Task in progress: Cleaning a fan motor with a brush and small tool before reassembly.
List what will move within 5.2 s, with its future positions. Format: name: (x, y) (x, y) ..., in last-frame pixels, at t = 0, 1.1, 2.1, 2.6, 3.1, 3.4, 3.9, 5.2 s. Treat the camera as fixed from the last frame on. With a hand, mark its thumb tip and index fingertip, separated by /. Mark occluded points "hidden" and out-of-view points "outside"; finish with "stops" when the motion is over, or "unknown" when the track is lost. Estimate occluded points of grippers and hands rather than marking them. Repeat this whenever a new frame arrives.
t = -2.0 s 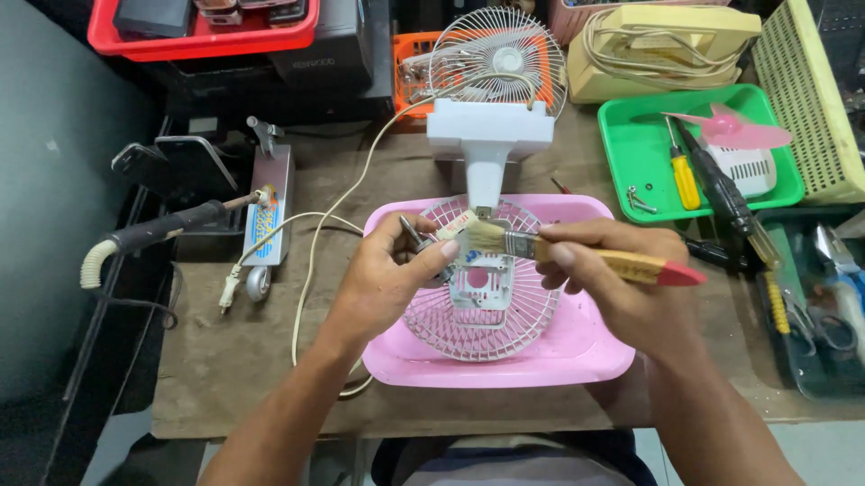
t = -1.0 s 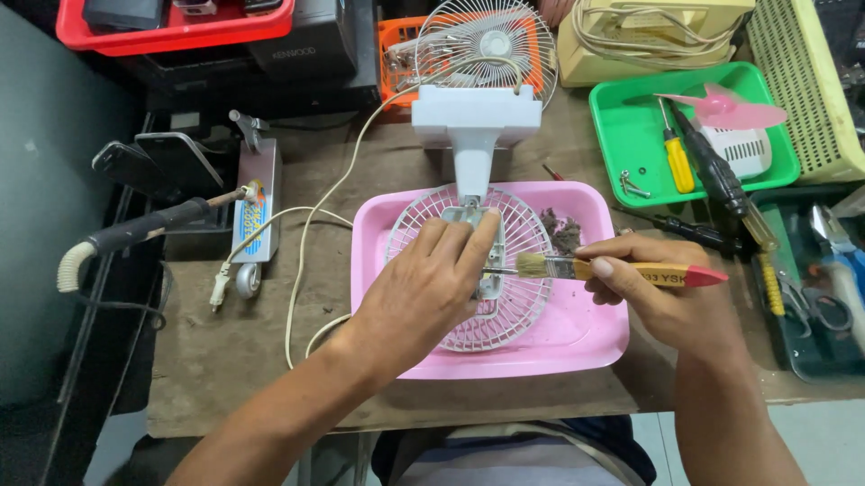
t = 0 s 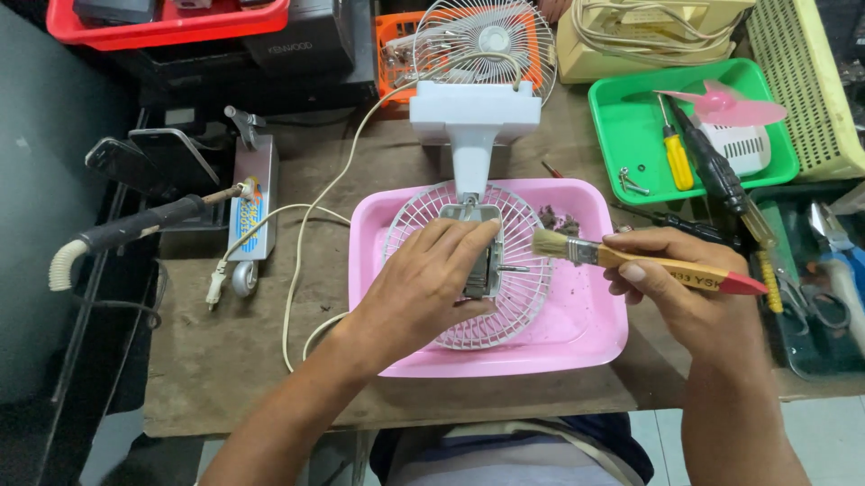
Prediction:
wooden paintbrush with red tip: (642, 266) (472, 249) (511, 249) stops
small metal fan motor: (476, 269) (456, 267) (460, 266) stops
left hand: (493, 311)/(497, 226) (486, 314)/(454, 207) (451, 286)/(451, 218) (440, 267)/(447, 220) (439, 252)/(445, 221) (436, 261)/(446, 220) (438, 271)/(448, 219) (443, 289)/(454, 221)
right hand: (623, 265)/(611, 242) (450, 264)/(465, 255) (492, 291)/(486, 237) (494, 290)/(476, 236) (489, 288)/(479, 245) (494, 288)/(476, 235) (492, 290)/(475, 222) (497, 285)/(476, 238)

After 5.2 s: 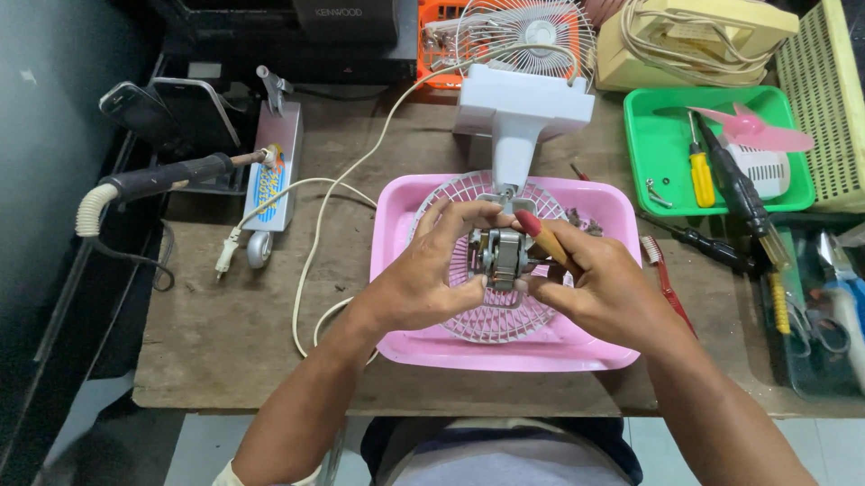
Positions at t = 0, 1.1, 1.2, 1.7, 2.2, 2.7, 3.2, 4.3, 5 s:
wooden paintbrush with red tip: (554, 247) (553, 246) (552, 247) (554, 247) (563, 244) (665, 212) (648, 211) (570, 228) (543, 229)
small metal fan motor: (501, 257) (501, 255) (500, 256) (502, 256) (502, 259) (500, 262) (488, 235) (476, 198) (474, 199)
left hand: (479, 280)/(500, 211) (480, 278)/(497, 212) (478, 281)/(498, 213) (483, 289)/(508, 218) (503, 295)/(515, 220) (508, 298)/(512, 227) (498, 279)/(487, 195) (466, 176)/(474, 168) (465, 176)/(474, 171)
right hand: (531, 281)/(515, 232) (533, 281)/(514, 229) (534, 280)/(514, 227) (535, 282)/(519, 233) (543, 272)/(529, 235) (662, 190)/(626, 212) (617, 220)/(622, 199) (546, 238)/(548, 222) (531, 231)/(542, 234)

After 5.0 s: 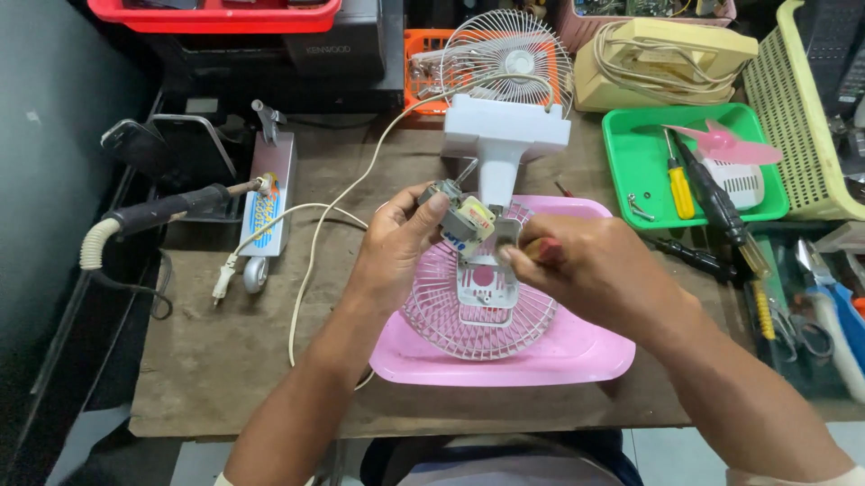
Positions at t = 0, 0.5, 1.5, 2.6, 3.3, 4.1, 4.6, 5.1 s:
wooden paintbrush with red tip: (527, 244) (515, 266) (503, 283) (532, 274) (508, 264) (527, 228) (561, 241) (534, 258)
right hand: (516, 247)/(526, 249) (508, 271)/(508, 267) (494, 287)/(491, 279) (521, 277)/(517, 273) (514, 268)/(522, 269) (505, 243)/(538, 253) (537, 243)/(551, 247) (512, 261)/(524, 245)

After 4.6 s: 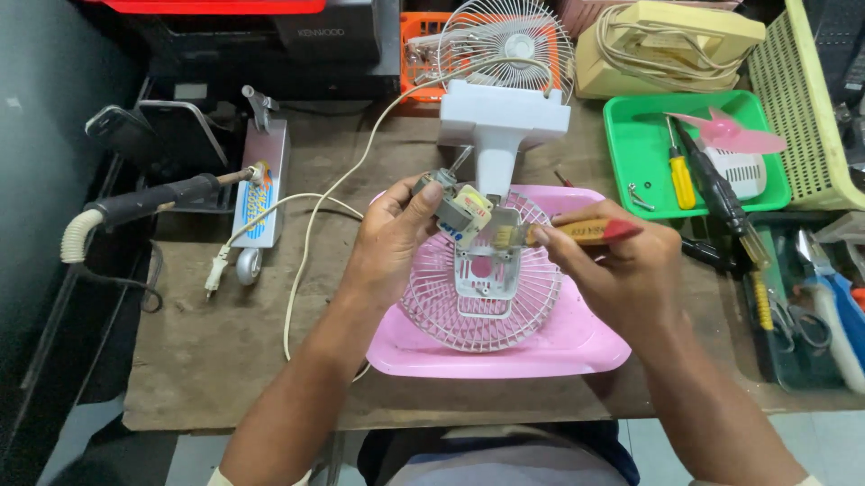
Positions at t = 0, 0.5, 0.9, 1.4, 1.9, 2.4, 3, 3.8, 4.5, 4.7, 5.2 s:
wooden paintbrush with red tip: (562, 234) (534, 251) (543, 246) (551, 255) (537, 272) (586, 264) (628, 270) (707, 272) (614, 218) (610, 234) (647, 182)
small metal fan motor: (457, 207) (459, 205) (457, 207) (458, 208) (461, 209) (460, 208) (483, 235) (493, 270) stops
left hand: (435, 190)/(448, 185) (440, 184)/(454, 182) (440, 184)/(455, 182) (440, 185)/(453, 183) (444, 186)/(455, 185) (443, 188)/(454, 184) (506, 272)/(476, 195) (507, 305)/(498, 236) (496, 304)/(493, 233) (496, 305)/(494, 233) (494, 306)/(476, 212)
right hand: (538, 236)/(552, 239) (512, 254)/(524, 238) (526, 245)/(529, 229) (537, 256)/(534, 246) (515, 269)/(516, 267) (562, 263)/(566, 276) (622, 274)/(618, 261) (691, 265)/(709, 263) (590, 225)/(592, 219) (587, 230)/(597, 216) (609, 192)/(620, 179)

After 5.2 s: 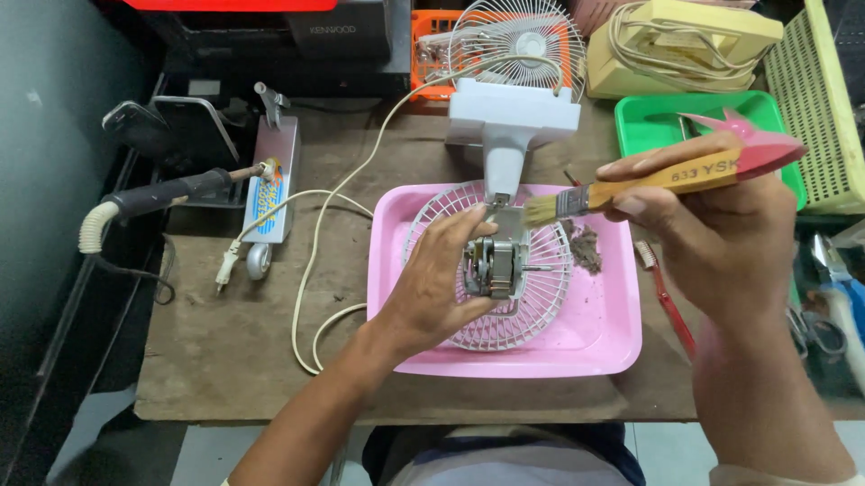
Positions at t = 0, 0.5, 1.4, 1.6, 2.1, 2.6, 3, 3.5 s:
wooden paintbrush with red tip: (655, 182) (503, 201) (505, 190) (604, 169) (572, 196) (558, 182) (553, 186) (514, 123)
left hand: (499, 304)/(482, 210) (504, 311)/(465, 203) (505, 310)/(466, 206) (504, 318)/(477, 207) (511, 313)/(497, 230) (511, 315)/(495, 230) (510, 315)/(497, 230) (510, 314)/(500, 236)
right hand: (617, 192)/(628, 179) (477, 226)/(512, 189) (472, 207)/(508, 179) (556, 193)/(589, 165) (558, 208)/(561, 179) (545, 202)/(538, 178) (543, 195)/(533, 176) (497, 150)/(496, 127)

